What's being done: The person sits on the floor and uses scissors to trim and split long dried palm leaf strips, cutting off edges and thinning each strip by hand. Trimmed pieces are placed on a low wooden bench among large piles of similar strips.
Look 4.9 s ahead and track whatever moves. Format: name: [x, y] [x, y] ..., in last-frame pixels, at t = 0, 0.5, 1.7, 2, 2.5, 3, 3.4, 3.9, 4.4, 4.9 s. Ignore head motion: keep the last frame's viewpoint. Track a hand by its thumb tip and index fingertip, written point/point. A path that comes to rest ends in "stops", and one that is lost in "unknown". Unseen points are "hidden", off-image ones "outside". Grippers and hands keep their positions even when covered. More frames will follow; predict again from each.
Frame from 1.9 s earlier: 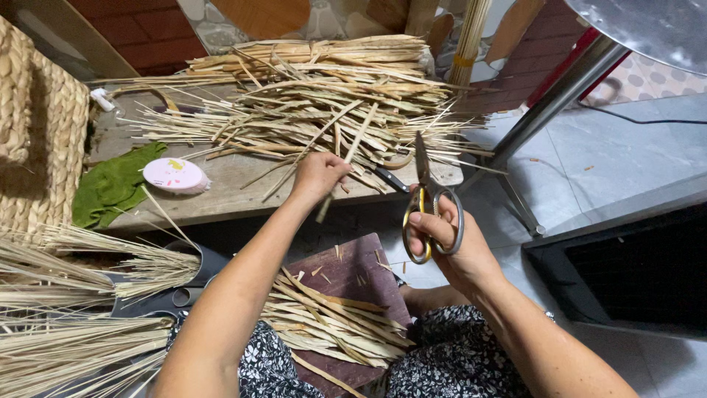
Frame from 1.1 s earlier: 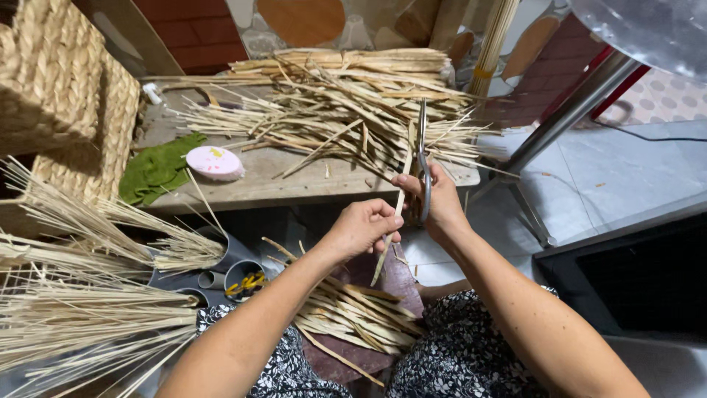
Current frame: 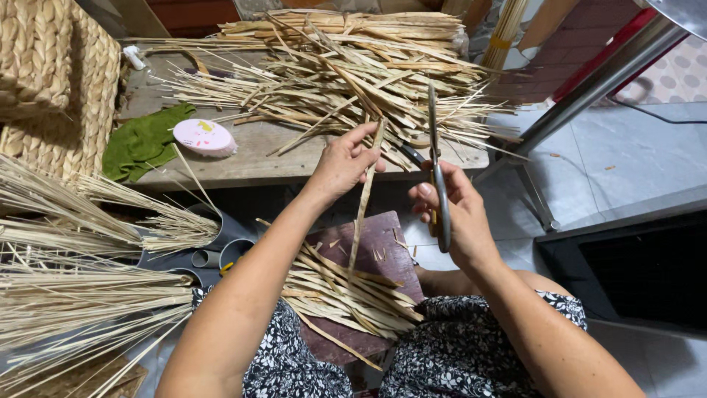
large metal scissors: [436, 171] [441, 174] [407, 253] [407, 254] [415, 249] [417, 242] [404, 251] [405, 254] [414, 248] [504, 195]
narrow pale dried leaf strip: [366, 193] [394, 220] [396, 285] [394, 283] [394, 285] [398, 277] [390, 279] [399, 285] [399, 294] hidden
left hand: [378, 151]/[380, 126] [395, 176]/[384, 129] [389, 241]/[392, 234] [387, 240]/[389, 235] [386, 236]/[388, 230] [384, 233]/[393, 229] [377, 227]/[381, 223] [381, 231]/[383, 227] [383, 229]/[384, 223] [398, 272]/[394, 264]
right hand: [424, 188]/[425, 167] [427, 193]/[431, 169] [392, 289]/[408, 235] [392, 290]/[406, 238] [396, 283]/[405, 238] [402, 270]/[400, 237] [390, 285]/[392, 239] [393, 287]/[395, 245] [398, 275]/[398, 240] [512, 210]/[483, 186]

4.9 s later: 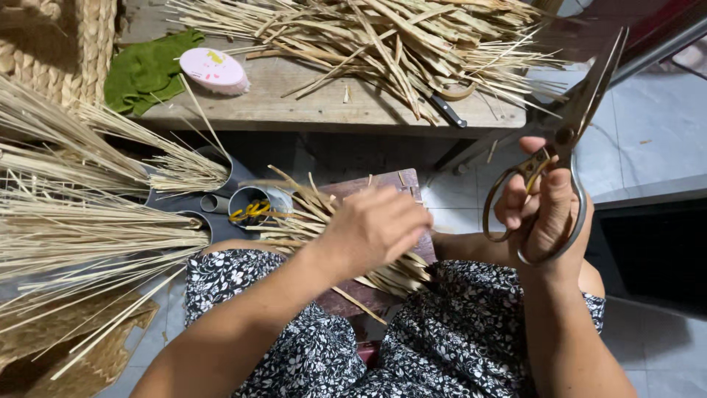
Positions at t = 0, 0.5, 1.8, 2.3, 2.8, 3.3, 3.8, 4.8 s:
large metal scissors: [556, 155] [547, 151] hidden hidden hidden hidden hidden [479, 162]
long tan dried leaf strip: hidden hidden [445, 169] [429, 155] [423, 177] [423, 154] [421, 153] [404, 173]
left hand: [421, 232]/[419, 222] [409, 127]/[411, 124] [446, 169]/[443, 150] [434, 146]/[434, 137] [444, 153]/[442, 144] [433, 129]/[425, 125] [428, 129]/[421, 120] [405, 135]/[405, 132]
right hand: [567, 171]/[528, 144] [552, 166]/[519, 140] [465, 120]/[481, 99] [455, 106]/[472, 86] [462, 111]/[480, 91] [461, 113]/[478, 91] [456, 113]/[475, 88] [453, 181]/[466, 135]

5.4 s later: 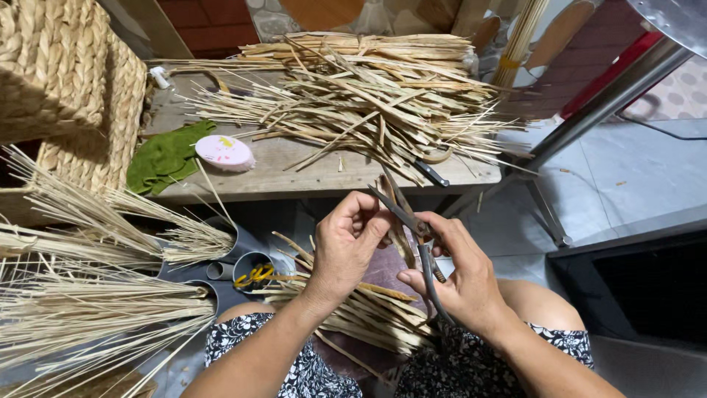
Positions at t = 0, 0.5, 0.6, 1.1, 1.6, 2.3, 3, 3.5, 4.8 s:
large metal scissors: [420, 238] [420, 245] [418, 246] [424, 243] [433, 230] [420, 245] [438, 235] [531, 188] [510, 194]
long tan dried leaf strip: [407, 252] [410, 255] [409, 255] [412, 264] [423, 288] [401, 288] [403, 295] [363, 266] hidden
left hand: [388, 216]/[385, 215] [392, 217]/[387, 218] [393, 217]/[387, 222] [398, 223]/[391, 228] [404, 236]/[419, 218] [396, 221]/[394, 216] [391, 214]/[393, 211] [427, 290]/[430, 287] [435, 139]/[428, 132]
right hand: [400, 274]/[419, 214] [402, 282]/[420, 226] [404, 283]/[421, 229] [409, 276]/[415, 232] [419, 269]/[407, 235] [409, 278]/[409, 232] [424, 260]/[420, 236] [536, 196]/[504, 181] [490, 214]/[483, 187]

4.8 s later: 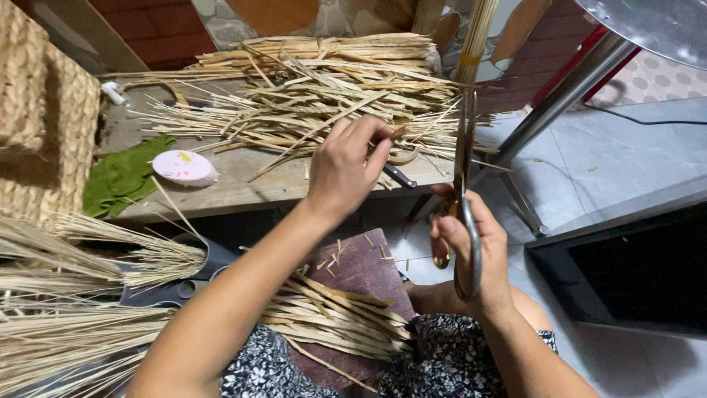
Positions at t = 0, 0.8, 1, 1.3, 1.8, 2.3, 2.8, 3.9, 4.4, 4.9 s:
large metal scissors: [462, 197] [382, 246] [385, 248] [389, 243] [395, 231] [387, 242] [382, 247] [482, 191] [472, 198] [444, 191]
wide golden dried leaf strip: [393, 135] [377, 267] [383, 271] [381, 270] [387, 283] [383, 282] [388, 289] hidden [325, 369] [325, 369]
left hand: [387, 144]/[380, 138] [346, 215]/[346, 209] [350, 214]/[352, 211] [352, 213]/[350, 214] [341, 226]/[361, 206] [340, 208]/[340, 203] [346, 215]/[349, 208] [373, 277]/[372, 267] [358, 176]/[356, 172] [343, 118]/[340, 117]
right hand: [442, 219]/[437, 190] [357, 284]/[379, 220] [361, 283]/[381, 225] [371, 277]/[380, 230] [379, 271]/[370, 233] [373, 270]/[371, 233] [367, 279]/[367, 243] [480, 198]/[456, 186] [472, 213]/[444, 196] [440, 209]/[422, 199]

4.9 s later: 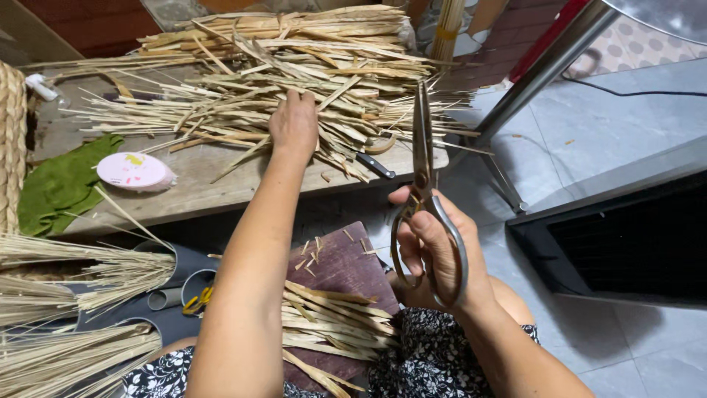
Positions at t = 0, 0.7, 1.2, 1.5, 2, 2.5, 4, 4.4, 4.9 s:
large metal scissors: [423, 193] [451, 192] [408, 210] [385, 240] [354, 263] [363, 252] [354, 262] [357, 262] [440, 204]
slim tan dried leaf strip: hidden [363, 265] [361, 277] [330, 266] [331, 279] [336, 276] [332, 307] [339, 313] [273, 299]
left hand: [312, 106]/[308, 104] [360, 277]/[357, 269] [365, 281]/[364, 268] [333, 245]/[333, 243] [322, 241]/[322, 240] [325, 245]/[326, 246] [311, 235]/[320, 232] [312, 236]/[321, 238] [310, 299]/[306, 290]
right hand: [419, 215]/[399, 201] [413, 214]/[424, 176] [370, 255]/[379, 206] [362, 270]/[368, 216] [334, 301]/[345, 241] [343, 288]/[346, 246] [339, 295]/[338, 255] [341, 295]/[340, 261] [435, 221]/[414, 199]

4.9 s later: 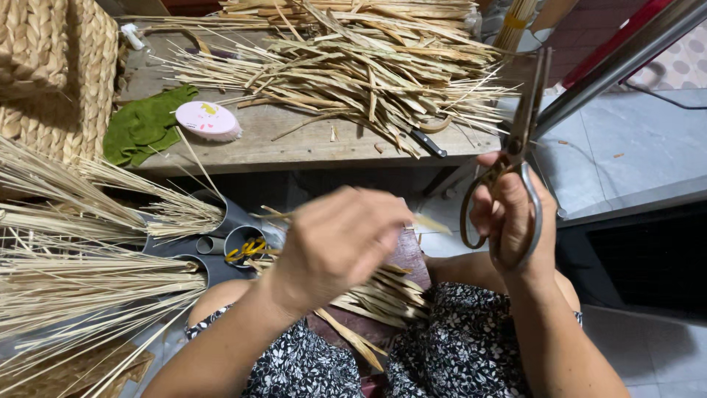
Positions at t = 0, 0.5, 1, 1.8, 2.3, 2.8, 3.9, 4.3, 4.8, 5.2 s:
large metal scissors: [513, 164] [525, 166] [515, 167] [434, 210] [409, 209] [408, 214] [424, 199] [433, 195] [424, 218] [425, 217]
slim tan dried leaf strip: [359, 219] [359, 309] [359, 309] hidden hidden hidden hidden hidden hidden hidden
broad olive-tan dried leaf strip: hidden hidden hidden [383, 215] [384, 230] [391, 231] [395, 238] [407, 246] [400, 239] [403, 238]
left hand: [387, 228]/[390, 215] [400, 204]/[400, 189] [420, 100]/[423, 96] [383, 156]/[380, 153] [380, 187]/[377, 188] [376, 179]/[374, 178] [387, 183]/[394, 173] [389, 189]/[400, 187] [389, 190]/[394, 182] [390, 188]/[393, 185]
right hand: [509, 176]/[483, 161] [531, 178]/[493, 164] [526, 170]/[484, 163] [403, 235]/[422, 179] [388, 239]/[389, 202] [381, 247]/[402, 189] [399, 231]/[401, 197] [411, 228]/[404, 198] [409, 240]/[405, 210] [407, 243]/[404, 215]

